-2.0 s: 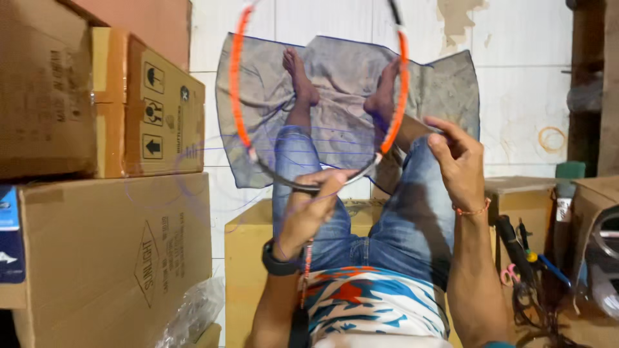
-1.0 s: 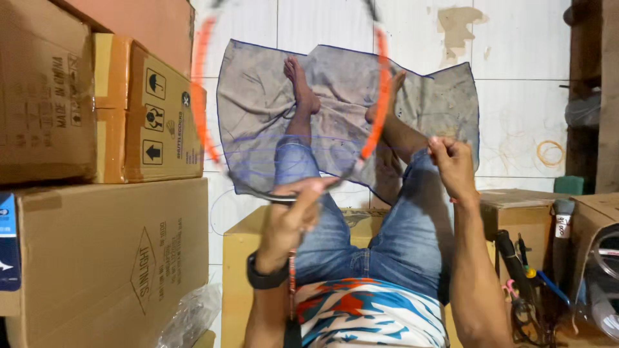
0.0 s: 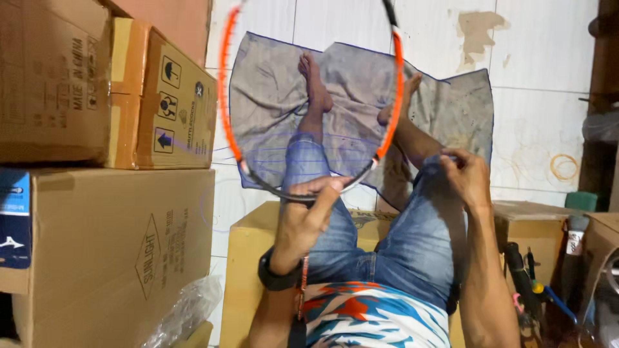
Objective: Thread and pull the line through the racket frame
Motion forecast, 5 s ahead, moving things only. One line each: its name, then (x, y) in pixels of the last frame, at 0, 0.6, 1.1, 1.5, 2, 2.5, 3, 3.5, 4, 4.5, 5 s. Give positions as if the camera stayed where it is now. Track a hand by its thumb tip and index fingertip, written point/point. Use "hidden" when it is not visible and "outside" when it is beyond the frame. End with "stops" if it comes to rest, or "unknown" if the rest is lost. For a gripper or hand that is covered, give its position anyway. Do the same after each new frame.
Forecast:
orange and black badminton racket: (311, 92) (381, 99) (398, 105) (397, 106) (376, 109) (361, 116) (370, 118) (374, 123) (372, 123) (374, 124) (369, 129)
thin blue racket string: (300, 158) (351, 162) (366, 172) (362, 177) (359, 181) (350, 184) (355, 186) (349, 191) (349, 193) (351, 192) (347, 202)
left hand: (336, 186)/(352, 184) (379, 191)/(389, 200) (400, 206)/(389, 212) (399, 209)/(391, 208) (388, 216)/(393, 210) (374, 230)/(380, 226) (381, 232)/(389, 226) (390, 231)/(401, 226) (387, 232)/(396, 227) (386, 230)/(393, 225) (385, 230)/(383, 222)
right hand: (443, 158)/(442, 153) (446, 156)/(436, 146) (436, 174)/(438, 200) (422, 187)/(421, 217) (453, 200)/(439, 199) (444, 191)/(441, 190) (447, 190)/(417, 179) (438, 199)/(433, 172) (440, 196)/(434, 167) (440, 195)/(441, 168) (417, 185)/(429, 161)

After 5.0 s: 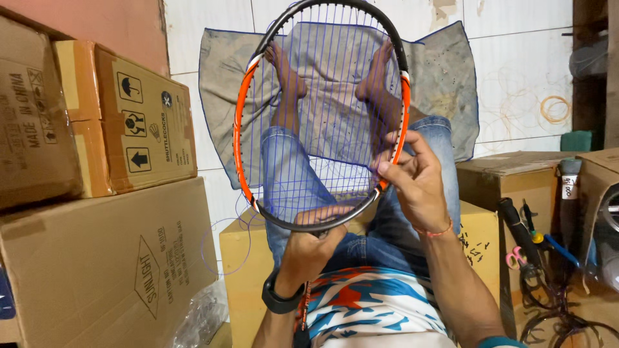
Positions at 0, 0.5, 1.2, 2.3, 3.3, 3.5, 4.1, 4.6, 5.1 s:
orange and black badminton racket: (322, 116) (337, 162) (343, 193) (342, 220) (352, 220) (356, 220) (356, 220) (352, 221) (358, 222)
thin blue racket string: (315, 195) (323, 223) (325, 234) (331, 250) (341, 247) (345, 247) (345, 247) (343, 247) (348, 249)
left hand: (355, 218)/(354, 210) (351, 248)/(360, 243) (300, 283)/(300, 293) (318, 180)/(329, 159) (344, 185)/(353, 161) (349, 184)/(357, 162) (346, 183)/(353, 164) (342, 182)/(348, 168) (348, 183)/(350, 182)
right hand: (382, 166)/(392, 137) (408, 138)/(414, 112) (407, 175)/(405, 138) (384, 187)/(393, 169) (387, 174)/(401, 157) (390, 181)/(401, 158) (374, 177)/(382, 150) (362, 177)/(363, 147) (363, 188)/(346, 152)

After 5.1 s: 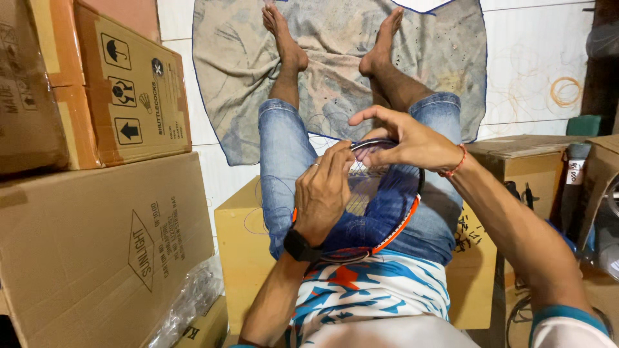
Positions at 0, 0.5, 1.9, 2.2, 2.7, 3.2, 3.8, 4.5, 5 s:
orange and black badminton racket: (360, 201) (361, 203) (370, 198) (370, 198) (364, 198) (375, 169) (432, 85) (319, 64) (269, 50)
thin blue racket string: (348, 229) (348, 231) (329, 213) (327, 214) (320, 212) (344, 205) (399, 156) (310, 132) (284, 128)
left hand: (351, 160)/(354, 159) (345, 171)/(353, 163) (317, 195)/(321, 181) (314, 197)/(319, 183) (296, 189)/(301, 189) (319, 189)/(330, 193) (378, 184)/(402, 202) (333, 180)/(353, 170) (310, 179)/(329, 164)
right hand: (366, 166)/(350, 126) (359, 169)/(340, 133) (333, 203)/(340, 202) (332, 201)/(338, 200) (305, 204)/(307, 187) (321, 189)/(334, 189) (561, 199)/(505, 186) (446, 108)/(441, 101) (436, 117)/(433, 134)

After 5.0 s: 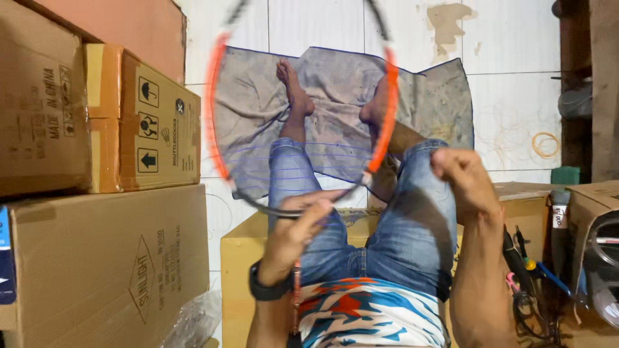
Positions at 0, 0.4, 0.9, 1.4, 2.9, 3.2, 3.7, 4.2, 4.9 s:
orange and black badminton racket: (301, 102) (296, 108) (240, 114) (294, 110) (238, 109) (240, 120) (247, 115) (345, 113) (330, 107)
thin blue racket string: (300, 164) (293, 166) (250, 173) (288, 165) (254, 170) (253, 178) (267, 172) (330, 178) (329, 178)
left hand: (327, 204)/(342, 193) (326, 202)/(341, 194) (300, 199)/(314, 189) (326, 203)/(339, 192) (309, 201)/(320, 195) (324, 216)/(323, 202) (321, 207)/(319, 199) (366, 218)/(360, 211) (358, 209)/(363, 207)
right hand: (431, 162)/(429, 176) (429, 153)/(426, 163) (428, 153)/(431, 155) (420, 161)/(417, 149) (430, 151)/(428, 157) (432, 152)/(436, 165) (416, 154)/(418, 163) (415, 173)/(424, 199) (392, 206)/(378, 191)

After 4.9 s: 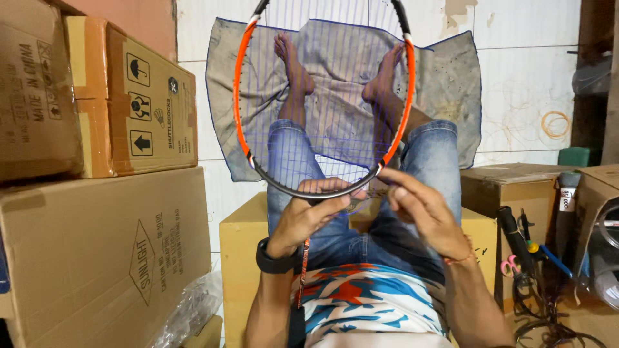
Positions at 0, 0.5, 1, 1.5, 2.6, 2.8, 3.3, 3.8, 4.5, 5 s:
orange and black badminton racket: (324, 87) (313, 106) (317, 107) (317, 107) (343, 114) (339, 114) (334, 113) (337, 116) (347, 143) (335, 177)
thin blue racket string: (324, 164) (318, 178) (319, 179) (320, 179) (337, 186) (335, 187) (331, 186) (332, 190) (333, 206) (328, 229)
left hand: (355, 199)/(360, 196) (349, 215)/(355, 213) (351, 216)/(358, 214) (350, 219)/(359, 216) (366, 222)/(373, 217) (365, 223)/(372, 216) (365, 222)/(370, 216) (371, 220)/(367, 209) (354, 236)/(364, 236) (343, 260)/(356, 250)
right hand: (391, 194)/(376, 178) (407, 165)/(402, 164) (403, 164)/(398, 165) (401, 164)/(397, 168) (413, 180)/(403, 123) (423, 182)/(404, 130) (409, 176)/(404, 159) (400, 157)/(421, 124) (414, 143)/(427, 111) (406, 167)/(406, 136)

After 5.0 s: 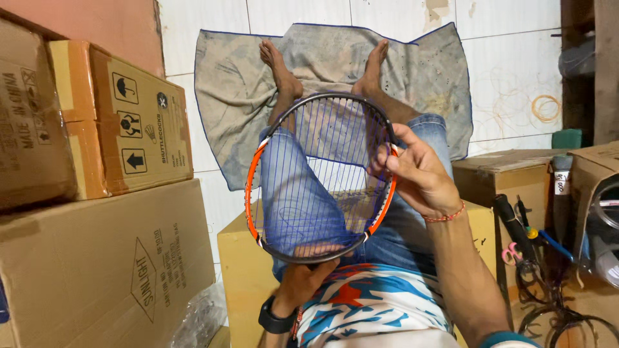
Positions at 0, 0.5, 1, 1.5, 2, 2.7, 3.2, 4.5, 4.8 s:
orange and black badminton racket: (322, 178) (334, 194) (347, 208) (344, 217) (344, 219) (341, 219) (341, 222) (347, 220) (375, 213)
thin blue racket string: (317, 230) (324, 236) (334, 238) (336, 246) (335, 247) (334, 245) (333, 246) (337, 247) (360, 238)
left hand: (337, 260)/(350, 249) (337, 269)/(340, 254) (331, 164)/(347, 136) (328, 176)/(339, 152) (330, 183)/(341, 160) (329, 183)/(336, 162) (329, 182)/(331, 165) (316, 194)/(320, 174) (353, 181)/(363, 173)
right hand: (390, 162)/(388, 131) (391, 165)/(391, 139) (402, 174)/(402, 154) (387, 179)/(393, 158) (376, 175)/(385, 152) (357, 172)/(362, 147) (349, 179)/(345, 148) (340, 185)/(318, 152) (380, 175)/(344, 135)

